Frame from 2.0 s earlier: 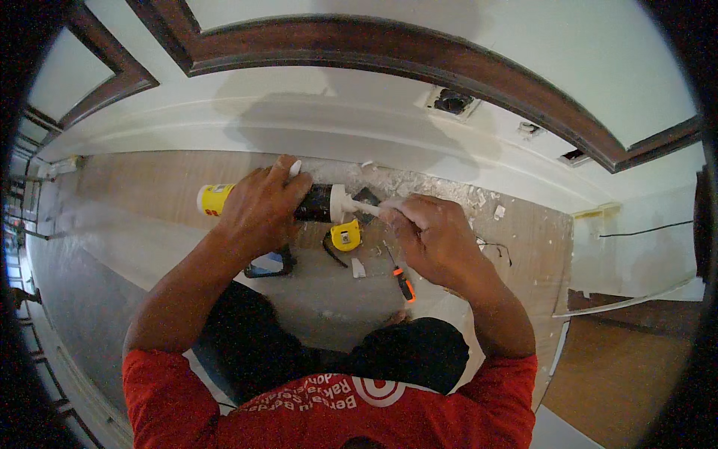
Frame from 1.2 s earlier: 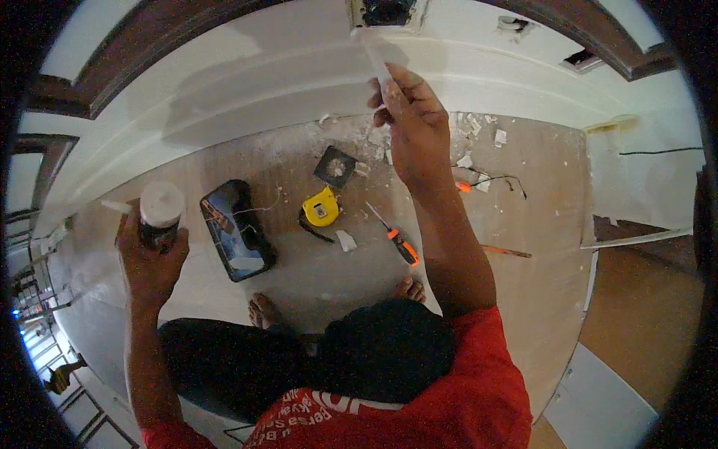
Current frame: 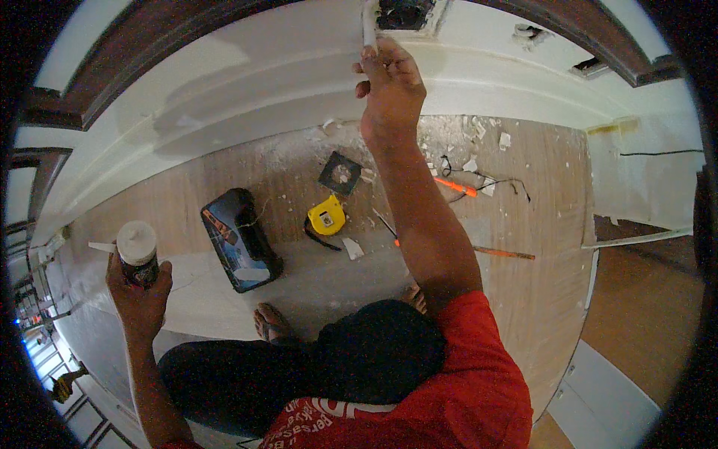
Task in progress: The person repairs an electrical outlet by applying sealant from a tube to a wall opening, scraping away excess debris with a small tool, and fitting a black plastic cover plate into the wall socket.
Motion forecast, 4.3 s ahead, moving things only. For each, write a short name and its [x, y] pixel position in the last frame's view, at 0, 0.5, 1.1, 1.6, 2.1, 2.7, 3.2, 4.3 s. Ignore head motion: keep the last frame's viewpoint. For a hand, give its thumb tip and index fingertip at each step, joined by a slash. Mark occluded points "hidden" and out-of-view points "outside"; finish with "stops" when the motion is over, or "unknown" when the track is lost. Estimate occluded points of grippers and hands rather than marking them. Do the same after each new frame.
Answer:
sealant tube: [139, 265] [143, 265] [145, 265] [148, 265] [153, 267] [157, 264] [156, 263] [161, 258]
white plastic applicator nozzle: [369, 31] [373, 30] [374, 48] [381, 30] [375, 32] [376, 62] [371, 55] [375, 55]
left hand: [161, 268]/[127, 235] [166, 269]/[136, 236] [168, 269]/[139, 237] [172, 269]/[146, 239] [177, 271]/[151, 239] [178, 269]/[143, 231] [178, 268]/[147, 232] [185, 262]/[161, 227]
right hand: [364, 53]/[374, 43] [377, 53]/[379, 45] [378, 71]/[378, 63] [387, 52]/[384, 43] [381, 50]/[378, 44] [380, 78]/[378, 72] [373, 70]/[373, 66] [376, 68]/[375, 65]

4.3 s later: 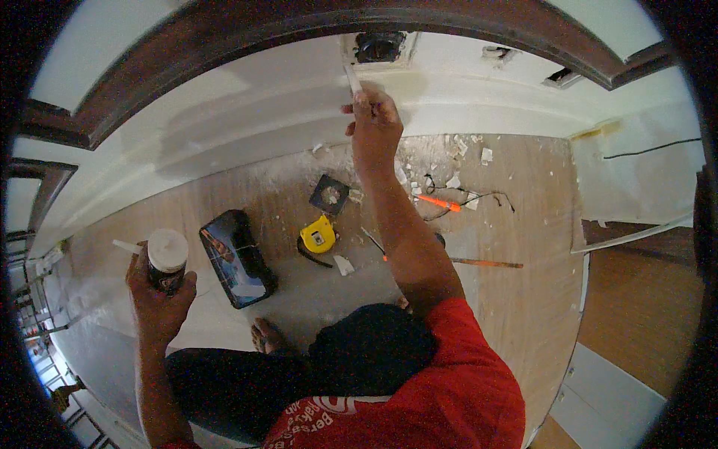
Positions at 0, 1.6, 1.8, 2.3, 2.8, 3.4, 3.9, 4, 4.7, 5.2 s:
sealant tube: [165, 273] [185, 269] [183, 265] [182, 268] [179, 263] [156, 259] [153, 261] [154, 261] [151, 265] [154, 268]
white plastic applicator nozzle: [355, 83] [253, 234] [263, 222] [257, 237] [271, 219] [401, 121] [405, 101] [399, 96] [384, 83] [422, 79]
left hand: [187, 276]/[164, 245] [206, 274]/[187, 239] [208, 269]/[185, 239] [206, 268]/[182, 239] [198, 266]/[176, 236] [183, 261]/[156, 233] [176, 266]/[151, 238] stops
right hand: [356, 95]/[356, 92] [270, 226]/[261, 221] [283, 217]/[275, 217] [275, 228]/[266, 235] [298, 211]/[279, 215] [407, 136]/[396, 119] [405, 108]/[407, 94] [402, 104]/[402, 91] [392, 92]/[390, 77] [424, 90]/[422, 74]

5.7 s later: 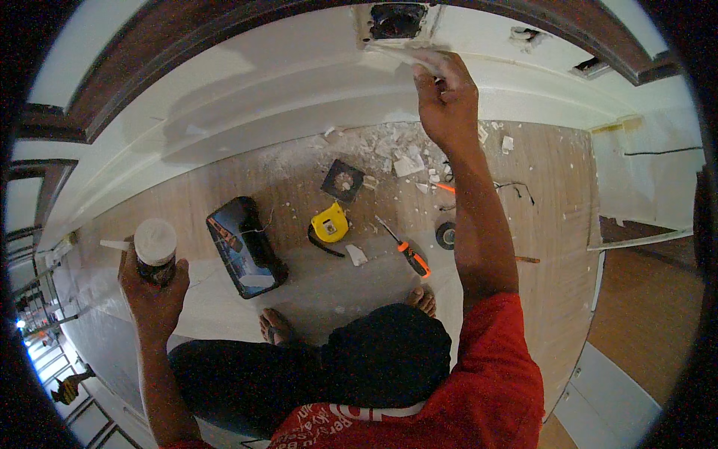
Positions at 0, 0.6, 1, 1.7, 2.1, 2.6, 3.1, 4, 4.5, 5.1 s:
sealant tube: [156, 265] [156, 267] [156, 265] [157, 264] [167, 260] [172, 259] [142, 264] [150, 247] [124, 250] [121, 245]
white plastic applicator nozzle: [408, 58] [452, 61] [413, 59] [448, 66] [425, 85] [260, 208] [290, 153] [431, 259] [343, 238] [308, 224]
orange and black screwdriver: [405, 249] [405, 249] [405, 249] [405, 249] [405, 249] [405, 249] [405, 249] [409, 244] [244, 283] [224, 247]
left hand: [178, 264]/[154, 237] [178, 265]/[153, 239] [179, 263]/[153, 235] [180, 263]/[153, 234] [187, 260]/[160, 230] [197, 249]/[163, 226] [101, 232]/[115, 211] [111, 214]/[120, 206] [80, 227]/[97, 221] [79, 227]/[91, 213]
right hand: [418, 68]/[413, 52] [458, 70]/[457, 55] [422, 67]/[420, 56] [465, 85]/[466, 77] [434, 110]/[425, 101] [281, 220]/[267, 200] [284, 190]/[276, 184] [411, 261]/[418, 249] [296, 290]/[278, 251] [252, 261]/[250, 231]

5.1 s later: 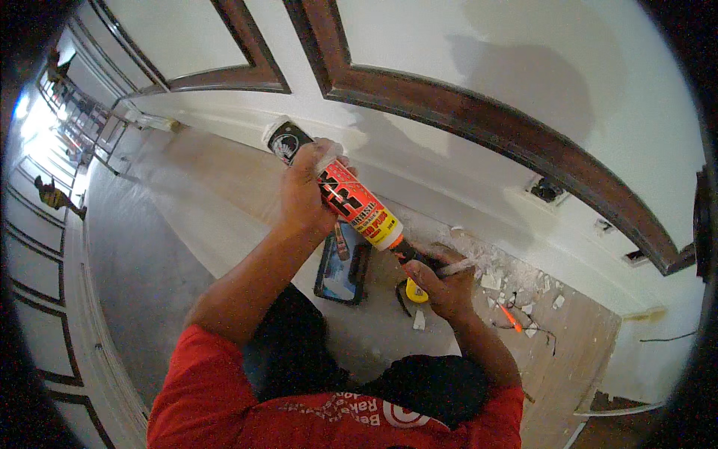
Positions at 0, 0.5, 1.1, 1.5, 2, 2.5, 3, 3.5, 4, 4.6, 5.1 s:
sealant tube: [334, 184] [340, 185] [347, 187] [352, 187] [342, 166] [392, 221] [385, 238] [379, 238] [377, 238] [371, 239] [359, 235]
white plastic applicator nozzle: [455, 267] [460, 268] [454, 272] [454, 273] [472, 296] [492, 323] [478, 261] [454, 273] [448, 286] [551, 229] [551, 220]
orange and black screwdriver: [401, 246] [403, 250] [405, 260] [408, 262] [432, 277] [474, 319] stops
left hand: [319, 142]/[325, 144] [329, 144]/[337, 147] [343, 147]/[346, 150] [353, 153]/[355, 148] [361, 153]/[350, 141] [400, 235]/[411, 207] [389, 254]/[404, 225] [384, 254]/[403, 225] [381, 254]/[396, 227] [370, 253]/[385, 224] [352, 247]/[366, 219]
right hand: [410, 265]/[412, 250] [410, 265]/[411, 252] [410, 269]/[410, 255] [413, 271]/[413, 259] [442, 292]/[438, 285] [478, 323]/[489, 320] [481, 283]/[484, 265] [467, 286]/[462, 281] [465, 284]/[447, 291] [550, 237]/[548, 225] [551, 223]/[552, 213]

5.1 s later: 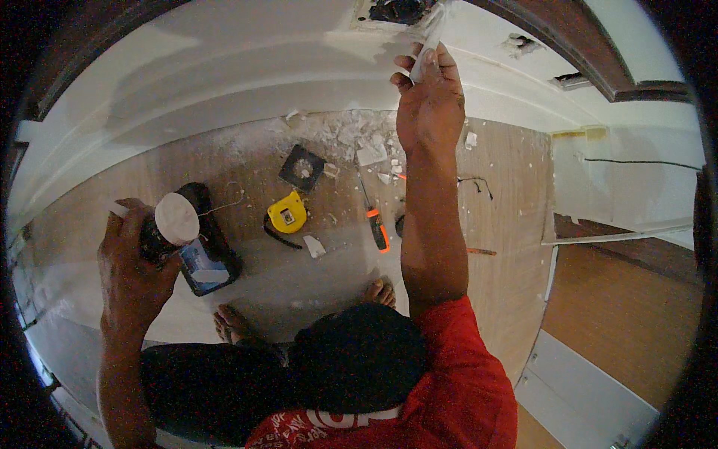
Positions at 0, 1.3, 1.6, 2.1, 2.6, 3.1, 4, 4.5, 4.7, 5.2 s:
sealant tube: [159, 236] [163, 245] [163, 246] [162, 249] [161, 247] [158, 249] [160, 248] [157, 252] stops
white plastic applicator nozzle: [427, 49] [439, 44] [433, 36] [420, 58] [417, 60] [419, 53] [421, 47] [421, 43] [421, 55] [420, 54]
left hand: [166, 254]/[150, 213] [174, 263]/[156, 220] [174, 262]/[155, 221] [177, 264]/[158, 219] [175, 266]/[156, 221] [173, 265]/[153, 219] [172, 266]/[154, 218] [175, 266]/[152, 222] [172, 271]/[150, 225] [170, 273]/[152, 227]
right hand: [429, 55]/[424, 40] [444, 51]/[432, 44] [437, 40]/[424, 37] [422, 65]/[411, 61] [419, 67]/[409, 61] [419, 69]/[411, 65] [412, 63]/[415, 60] [414, 54]/[416, 53] [415, 66]/[414, 67] [412, 66]/[412, 64]

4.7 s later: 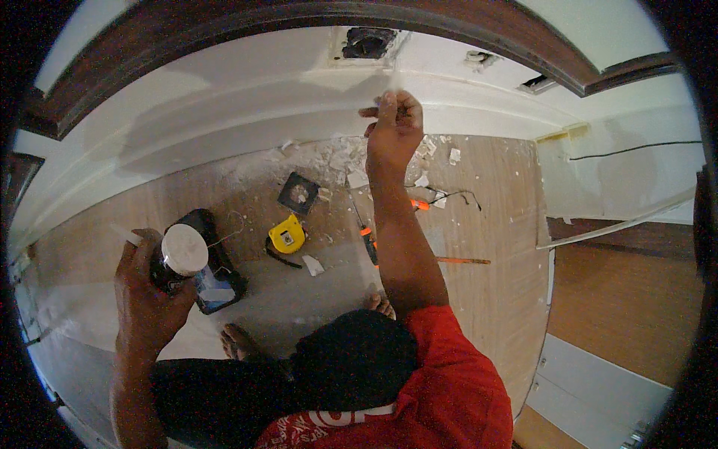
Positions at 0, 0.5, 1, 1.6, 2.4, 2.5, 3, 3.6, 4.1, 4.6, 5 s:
sealant tube: [169, 265] [170, 266] [169, 269] [164, 269] [171, 248] [169, 247] [168, 256] [166, 262] [161, 254] [150, 259] [147, 263]
white plastic applicator nozzle: [394, 82] [393, 81] [386, 85] [368, 115] [268, 165] [262, 177] [242, 222] [238, 233] [337, 134] [361, 107] [351, 96]
left hand: [184, 280]/[166, 238] [182, 281]/[167, 240] [185, 281]/[164, 237] [183, 277]/[162, 238] [181, 260]/[163, 222] [182, 260]/[164, 222] [184, 266]/[166, 228] [186, 270]/[171, 231] [178, 263]/[158, 229] [163, 268]/[144, 235] [156, 271]/[136, 235]
right hand: [389, 92]/[389, 93] [387, 92]/[388, 91] [381, 99]/[383, 98] [370, 114]/[362, 116] [302, 171]/[291, 156] [295, 181]/[283, 167] [263, 231]/[253, 222] [263, 232]/[256, 226] [340, 157]/[331, 146] [367, 106]/[357, 98] [362, 88]/[351, 82]

